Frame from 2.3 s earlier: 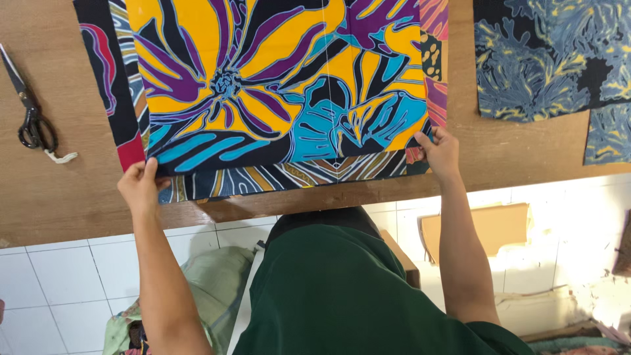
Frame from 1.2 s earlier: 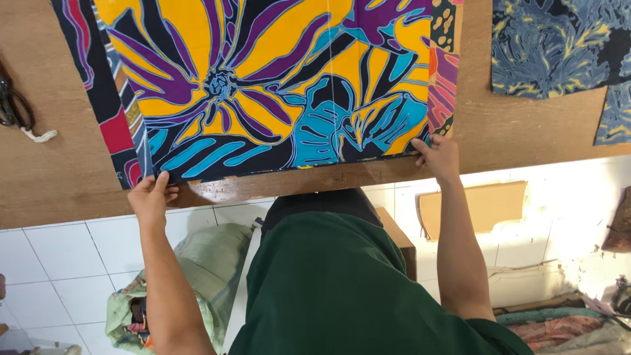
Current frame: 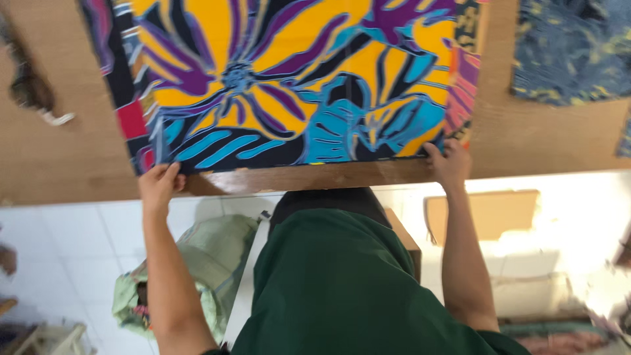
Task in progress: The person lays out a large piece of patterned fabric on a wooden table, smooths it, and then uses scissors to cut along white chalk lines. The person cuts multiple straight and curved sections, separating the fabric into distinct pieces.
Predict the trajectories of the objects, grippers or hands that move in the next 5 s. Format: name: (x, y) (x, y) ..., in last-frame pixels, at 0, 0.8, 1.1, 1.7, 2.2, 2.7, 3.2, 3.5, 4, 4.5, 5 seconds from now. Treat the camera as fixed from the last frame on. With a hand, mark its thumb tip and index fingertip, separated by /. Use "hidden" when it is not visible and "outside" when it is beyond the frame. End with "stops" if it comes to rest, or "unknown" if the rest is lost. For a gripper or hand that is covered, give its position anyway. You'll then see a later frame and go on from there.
yellow, purple and teal floral fabric: (294, 64) (302, 60) (300, 65) outside outside outside outside outside outside outside outside
left hand: (178, 162)/(181, 166) (181, 160)/(178, 162) (182, 163)/(179, 165) (243, 150)/(239, 140) (344, 153)/(350, 132) (342, 122)/(349, 101) outside outside outside outside outside
right hand: (428, 145)/(435, 147) (436, 142)/(441, 150) (441, 144)/(443, 150) (421, 144)/(434, 135) (381, 144)/(389, 123) (387, 70)/(396, 45) outside outside outside outside outside

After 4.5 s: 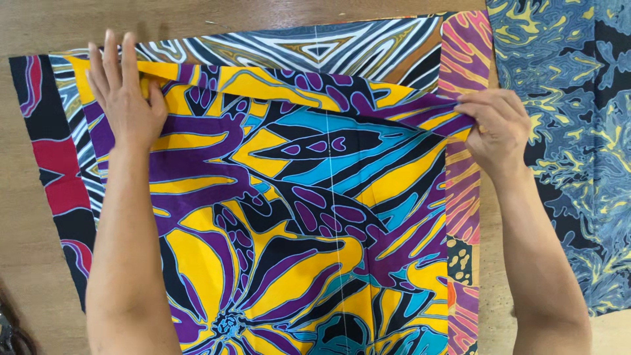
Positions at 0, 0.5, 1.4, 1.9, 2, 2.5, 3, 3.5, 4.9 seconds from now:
yellow, purple and teal floral fabric: (281, 202) (287, 194) (288, 196) (301, 208) stops
left hand: (151, 89)/(135, 47) (123, 68)/(118, 65) (90, 79)/(69, 59) (235, 162)/(236, 144) (296, 248)/(309, 214) (138, 113)/(115, 89) (243, 196)/(223, 169) (300, 285)/(281, 261) outside
right hand: (472, 110)/(463, 110) (455, 36)/(464, 38) (459, 47)/(467, 36) (414, 111)/(430, 82) (367, 187)/(361, 153) (386, 75)/(396, 41) (319, 160)/(319, 121) (338, 271)/(340, 236) (409, 353)/(422, 327)

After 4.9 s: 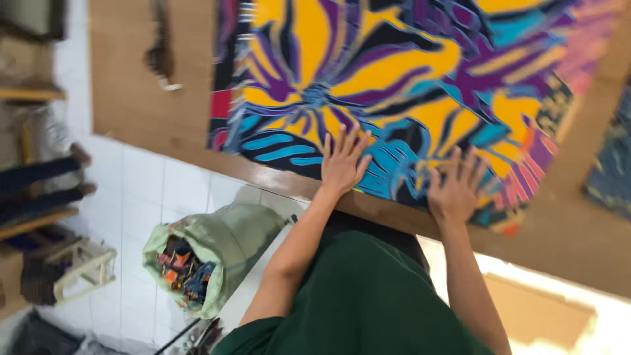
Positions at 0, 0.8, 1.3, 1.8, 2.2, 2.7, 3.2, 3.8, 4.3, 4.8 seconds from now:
blue and black coral-print fabric: (613, 163) (613, 163) (613, 163) (613, 163) (613, 163) outside outside (469, 51) (432, 94) outside
left hand: (368, 156)/(365, 131) (280, 131)/(269, 108) (332, 187)/(335, 179) (486, 218)/(492, 213) outside outside outside (407, 169)/(438, 152) unknown
right hand: (432, 170)/(458, 149) (454, 166)/(486, 150) (458, 181)/(485, 171) (563, 231)/(559, 232) (617, 222)/(603, 211) outside outside outside outside unknown

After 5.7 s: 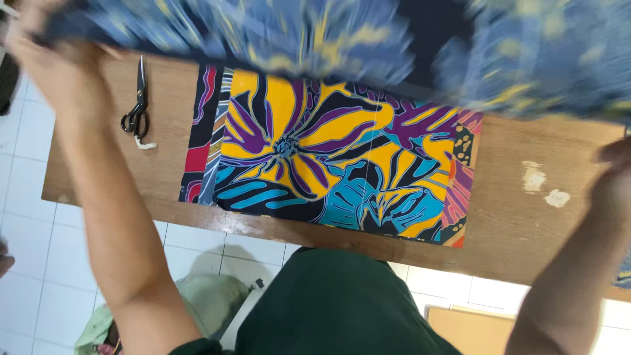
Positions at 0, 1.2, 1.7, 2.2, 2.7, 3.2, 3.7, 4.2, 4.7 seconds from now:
blue and black coral-print fabric: (345, 39) (361, 88) (365, 101) (359, 128) (359, 138) (355, 147) (358, 154) stops
left hand: (113, 36)/(107, 17) (246, 159)/(243, 156) (226, 124)/(227, 121) (234, 187)/(233, 189) (234, 186)/(234, 188) (236, 202)/(235, 205) (231, 201)/(231, 204) (236, 209)/(232, 210) (232, 200)/(231, 207)
right hand: (613, 137)/(609, 127) (466, 175)/(471, 178) (498, 165)/(498, 170) (464, 220)/(464, 224) (469, 220)/(470, 226) (459, 233)/(460, 238) (467, 233)/(466, 236) (454, 238)/(459, 243) (450, 241)/(457, 245)

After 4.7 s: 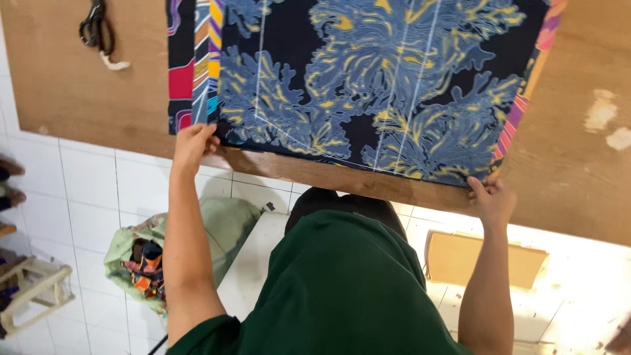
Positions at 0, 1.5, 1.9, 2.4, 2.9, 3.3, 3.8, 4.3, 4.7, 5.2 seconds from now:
blue and black coral-print fabric: (365, 69) (379, 70) (378, 70) (377, 72) (382, 67) (382, 67) (382, 67) (382, 67) (382, 67) outside
left hand: (214, 125)/(215, 134) (225, 140)/(220, 139) (225, 141)/(220, 140) (223, 142)/(219, 142) (294, 143)/(295, 133) (364, 166)/(357, 164) (395, 145)/(410, 122) (384, 115)/(391, 97) outside outside
right hand: (472, 181)/(479, 185) (503, 171)/(500, 179) (490, 176)/(489, 183) (486, 178)/(487, 185) (463, 169)/(478, 163) (403, 174)/(408, 174) (458, 138)/(485, 117) (474, 87)/(490, 64) outside outside

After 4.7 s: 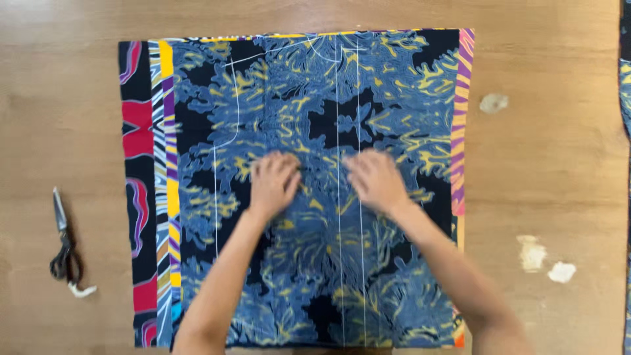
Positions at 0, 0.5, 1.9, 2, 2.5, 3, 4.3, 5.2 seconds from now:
blue and black coral-print fabric: (315, 182) (313, 177) (312, 176) (313, 178) (312, 181) (317, 201) stops
left hand: (298, 176)/(297, 162) (274, 55)/(273, 44) (257, 53)/(258, 48) (250, 55)/(250, 52) (246, 54)/(246, 47) (257, 87)/(258, 74) (315, 204)/(311, 180) (200, 317)/(177, 311)
right hand: (352, 179)/(347, 159) (359, 56)/(362, 38) (427, 54)/(427, 51) (434, 54)/(428, 53) (431, 53)/(433, 40) (428, 64)/(440, 42) (413, 203)/(430, 184) (429, 302)/(451, 284)

